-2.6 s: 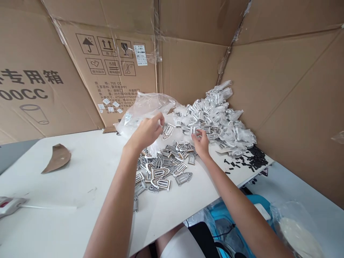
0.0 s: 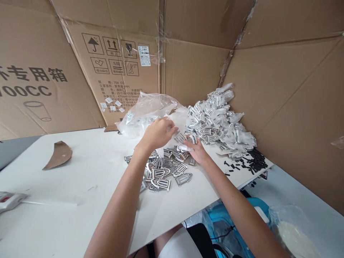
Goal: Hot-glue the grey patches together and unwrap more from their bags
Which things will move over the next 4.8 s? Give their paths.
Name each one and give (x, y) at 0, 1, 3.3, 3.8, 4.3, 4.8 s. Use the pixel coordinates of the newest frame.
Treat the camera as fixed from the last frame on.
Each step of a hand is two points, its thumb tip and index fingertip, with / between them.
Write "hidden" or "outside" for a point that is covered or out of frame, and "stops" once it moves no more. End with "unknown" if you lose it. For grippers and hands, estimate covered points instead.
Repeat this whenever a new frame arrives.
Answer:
small clear plastic bag: (175, 129) (173, 144) hidden hidden hidden hidden
left hand: (176, 127)/(174, 133) (179, 141)/(173, 148) unknown
right hand: (184, 142)/(186, 137) (182, 147)/(184, 143) (197, 135)/(197, 138) (200, 135)/(199, 137) unknown

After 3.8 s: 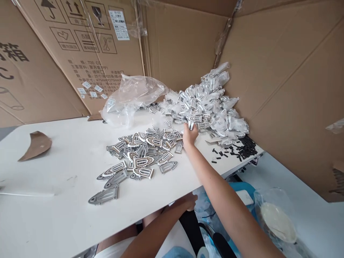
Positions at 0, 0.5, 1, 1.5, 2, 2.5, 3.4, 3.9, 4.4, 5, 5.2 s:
small clear plastic bag: hidden hidden (155, 151) (156, 146) (148, 144) (149, 150) (139, 144) (133, 147) (126, 134) (122, 134) (123, 131)

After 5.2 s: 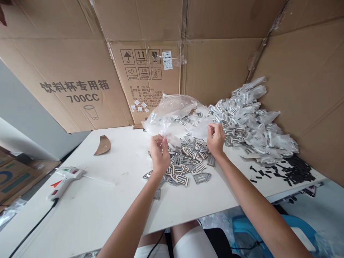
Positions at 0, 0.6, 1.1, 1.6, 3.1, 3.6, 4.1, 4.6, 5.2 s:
left hand: (165, 140)/(165, 141) (173, 143)/(172, 143) (168, 141)/(164, 141) (169, 142)/(165, 142) (168, 142)/(166, 142) (169, 143)/(166, 143) stops
right hand: (210, 128)/(207, 126) (193, 139)/(194, 137) (185, 142)/(183, 136) (207, 137)/(207, 135) (204, 132)/(199, 132) (191, 134)/(193, 132) (200, 128)/(202, 134) (209, 127)/(207, 134) (208, 127)/(208, 136)

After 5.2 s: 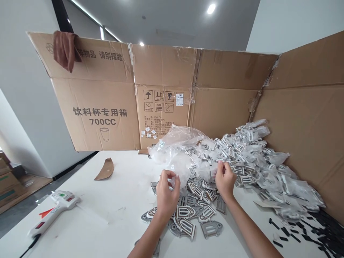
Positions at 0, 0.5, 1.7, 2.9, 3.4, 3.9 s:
small clear plastic bag: (207, 170) (210, 163) outside hidden hidden hidden
left hand: (176, 176)/(175, 178) (175, 176)/(174, 179) (172, 176)/(174, 184) (149, 181)/(155, 174) (150, 190)/(156, 185) (144, 200)/(148, 200)
right hand: (219, 162)/(219, 172) (222, 167)/(223, 168) outside/(221, 253) unknown

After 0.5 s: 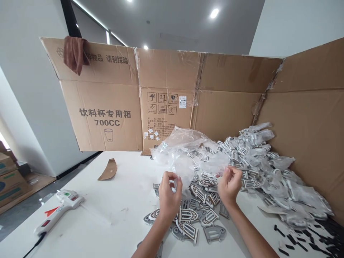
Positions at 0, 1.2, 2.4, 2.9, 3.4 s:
small clear plastic bag: (213, 166) outside hidden hidden hidden
left hand: (178, 177)/(177, 181) (175, 178)/(177, 185) (151, 182)/(158, 175) (153, 191)/(159, 186) (147, 201)/(150, 201)
right hand: (226, 170)/(227, 171) outside/(225, 257) unknown

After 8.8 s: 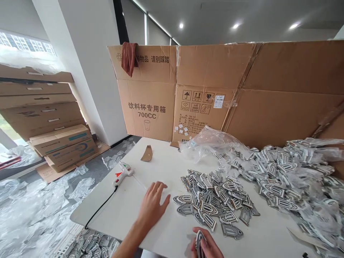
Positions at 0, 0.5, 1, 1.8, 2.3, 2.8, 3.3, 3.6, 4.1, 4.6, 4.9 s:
grey pointed patch: hidden hidden (201, 240) (203, 237) (204, 239) (205, 234) (205, 233) (205, 233) (207, 234) (209, 238) (210, 243)
left hand: (168, 195)/(169, 191) (171, 186)/(174, 186) (171, 188)/(172, 191) (171, 193)/(168, 200) (160, 202)/(158, 202) (167, 219)/(163, 202) (170, 210)/(164, 210) (170, 211)/(163, 211) (170, 208)/(164, 213) (159, 183)/(150, 196) (154, 191)/(150, 203)

